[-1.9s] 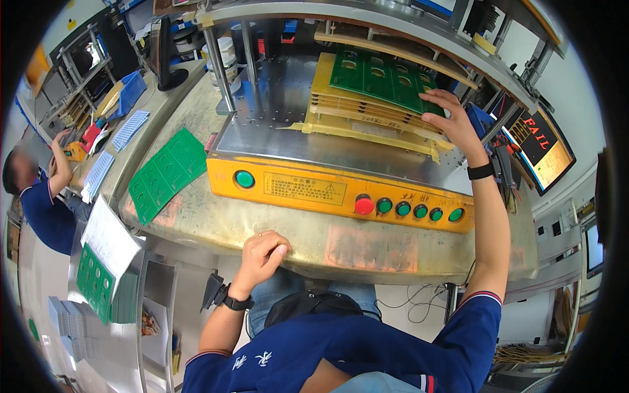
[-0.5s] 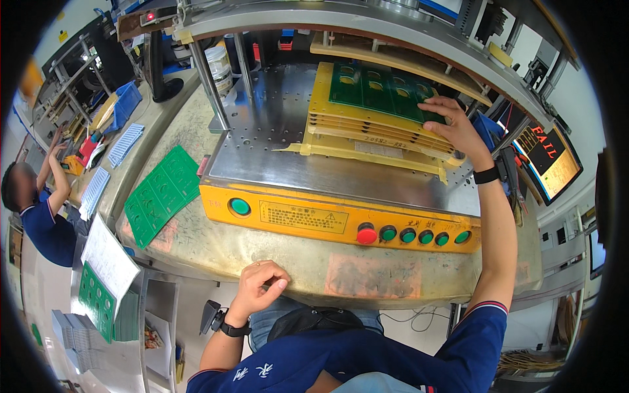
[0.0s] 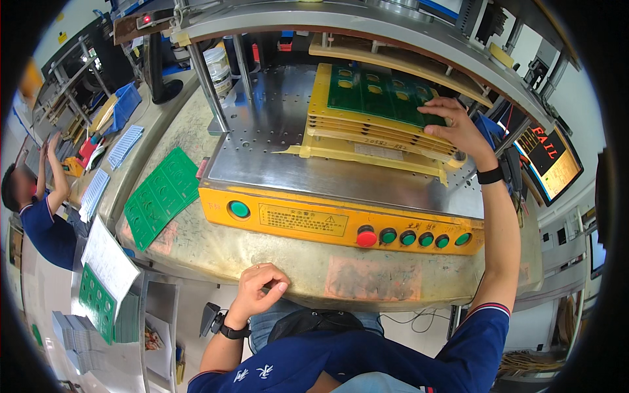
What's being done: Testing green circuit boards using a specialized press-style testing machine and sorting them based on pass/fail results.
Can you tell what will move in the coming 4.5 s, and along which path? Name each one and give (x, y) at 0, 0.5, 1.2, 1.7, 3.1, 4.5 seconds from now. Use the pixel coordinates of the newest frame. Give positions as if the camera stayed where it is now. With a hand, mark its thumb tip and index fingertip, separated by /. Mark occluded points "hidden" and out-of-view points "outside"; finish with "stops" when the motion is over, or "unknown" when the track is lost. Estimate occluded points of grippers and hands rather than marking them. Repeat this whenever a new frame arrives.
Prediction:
green circuit board with round holes: (383, 95) (385, 98) (390, 102) (390, 102) (390, 102) (303, 199)
left hand: (285, 284)/(284, 284) (286, 283)/(284, 285) (269, 274)/(269, 270) (257, 247)/(251, 232) (236, 247)/(233, 244) (224, 229)/(215, 195)
right hand: (426, 132)/(422, 110) (427, 132)/(423, 111) (452, 175)/(457, 146) (384, 284)/(383, 277) (390, 286)/(389, 281) (413, 214)/(401, 188)

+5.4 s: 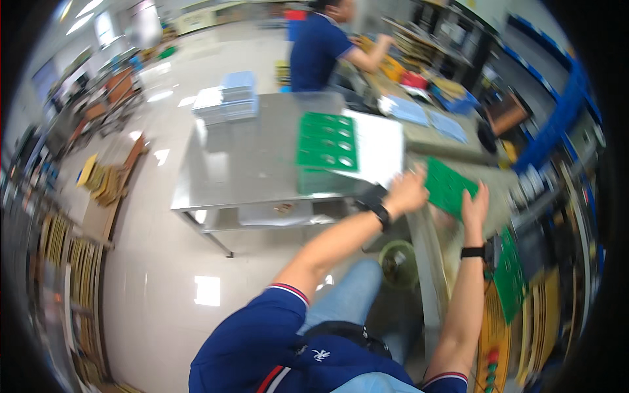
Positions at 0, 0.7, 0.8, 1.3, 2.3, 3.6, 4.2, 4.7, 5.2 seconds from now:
thin stack of green circuit boards: (450, 189) (450, 189) (449, 187) (447, 187) (440, 192) (460, 186) (444, 181) (382, 198) (348, 236)
left hand: (422, 193)/(417, 166) (425, 193)/(416, 175) (428, 186)/(418, 168) (426, 179)/(417, 179) (423, 183)/(420, 177) (433, 192)/(431, 188) (420, 183)/(415, 182) (330, 197)/(342, 198) (291, 209)/(308, 219)
right hand: (467, 192)/(481, 181) (470, 192)/(478, 195) (470, 190)/(477, 194) (477, 192)/(485, 195) (473, 194)/(474, 191) (494, 186)/(494, 185) (482, 178)/(477, 180) (445, 196)/(439, 196) (395, 260)/(386, 256)

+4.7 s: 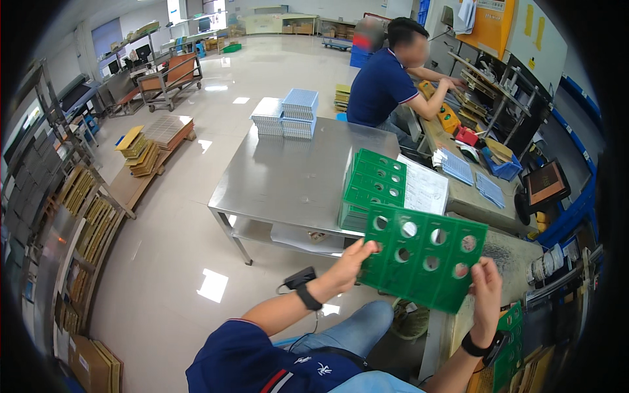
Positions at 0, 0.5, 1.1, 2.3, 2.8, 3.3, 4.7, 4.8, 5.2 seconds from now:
green circuit board with round holes: (510, 344) (510, 344) (510, 344) (510, 344) (510, 344) (510, 344) (495, 284) (479, 262) (392, 177)
thin stack of green circuit boards: (421, 255) (378, 283) (405, 208) (389, 212) (369, 213) (356, 206) (285, 187) (286, 189) (290, 197)
left hand: (374, 242)/(384, 245) (335, 243)/(347, 257) (373, 242)/(384, 234) (353, 252)/(361, 240) (326, 249)/(335, 238) (314, 242)/(326, 238) (249, 230)/(257, 215) stops
right hand: (477, 267)/(471, 265) (415, 315)/(408, 309) (404, 243)/(397, 235) (403, 298)/(405, 279) (461, 371)/(480, 362) (454, 365)/(470, 359) (505, 337)/(510, 319) (497, 313)/(500, 296) (383, 203)/(386, 191)

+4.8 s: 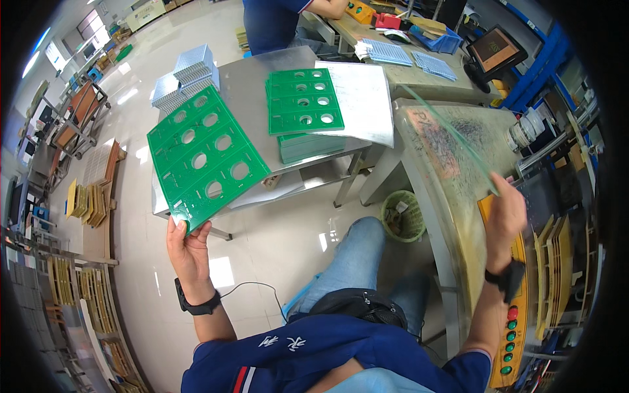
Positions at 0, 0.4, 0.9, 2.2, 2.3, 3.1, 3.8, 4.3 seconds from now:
green circuit board with round holes: (454, 140) (300, 82) (310, 69) (310, 69) (310, 69) (310, 69) hidden hidden
thin stack of green circuit boards: (204, 155) (213, 161) (287, 104) (301, 107) (301, 107) (301, 107) (301, 107) hidden
left hand: (179, 222)/(182, 202) (183, 221)/(187, 203) (283, 149)/(284, 139) (294, 251)/(296, 251) (276, 253)/(279, 253) (205, 281)/(211, 278) outside (125, 339)/(130, 337)
right hand: (499, 195)/(496, 175) (310, 116)/(307, 102) (373, 142)/(370, 135) (414, 226)/(415, 225) (417, 226)/(418, 225) (261, 205)/(265, 204) (113, 235)/(114, 234) (64, 210)/(66, 211)

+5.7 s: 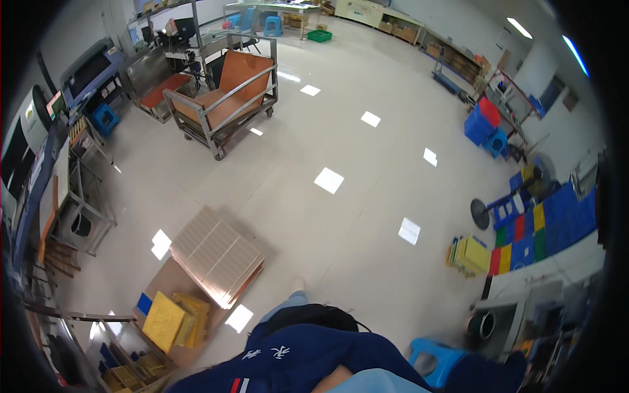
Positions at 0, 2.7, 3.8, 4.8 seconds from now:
left hand: (239, 339)/(242, 347) (72, 86)/(71, 87) (81, 101)/(80, 102) (84, 105)/(85, 108)
right hand: (373, 319)/(371, 318) (109, 53)/(107, 51) (95, 91)/(96, 92) (112, 97)/(114, 97)

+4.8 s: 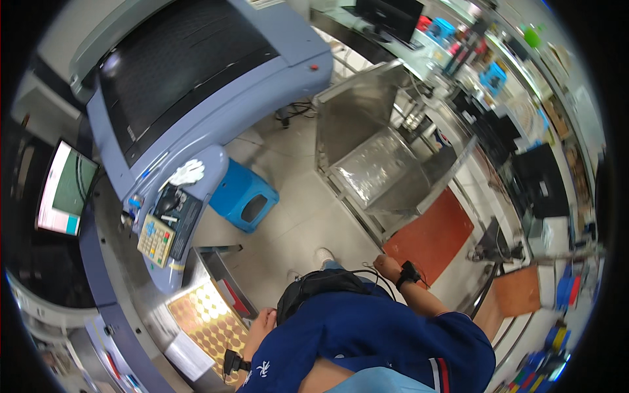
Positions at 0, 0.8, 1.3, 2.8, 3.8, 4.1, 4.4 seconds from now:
left hand: (272, 310)/(273, 309) (342, 229)/(339, 229) (329, 199)/(324, 200) (350, 175)/(346, 174) (469, 338)/(461, 345) (443, 376)/(444, 372) (452, 362)/(448, 366)
right hand: (373, 264)/(377, 265) (397, 264)/(399, 265) (315, 241)/(311, 227) (313, 241)/(316, 233) (411, 344)/(409, 341) (424, 392)/(420, 388) outside

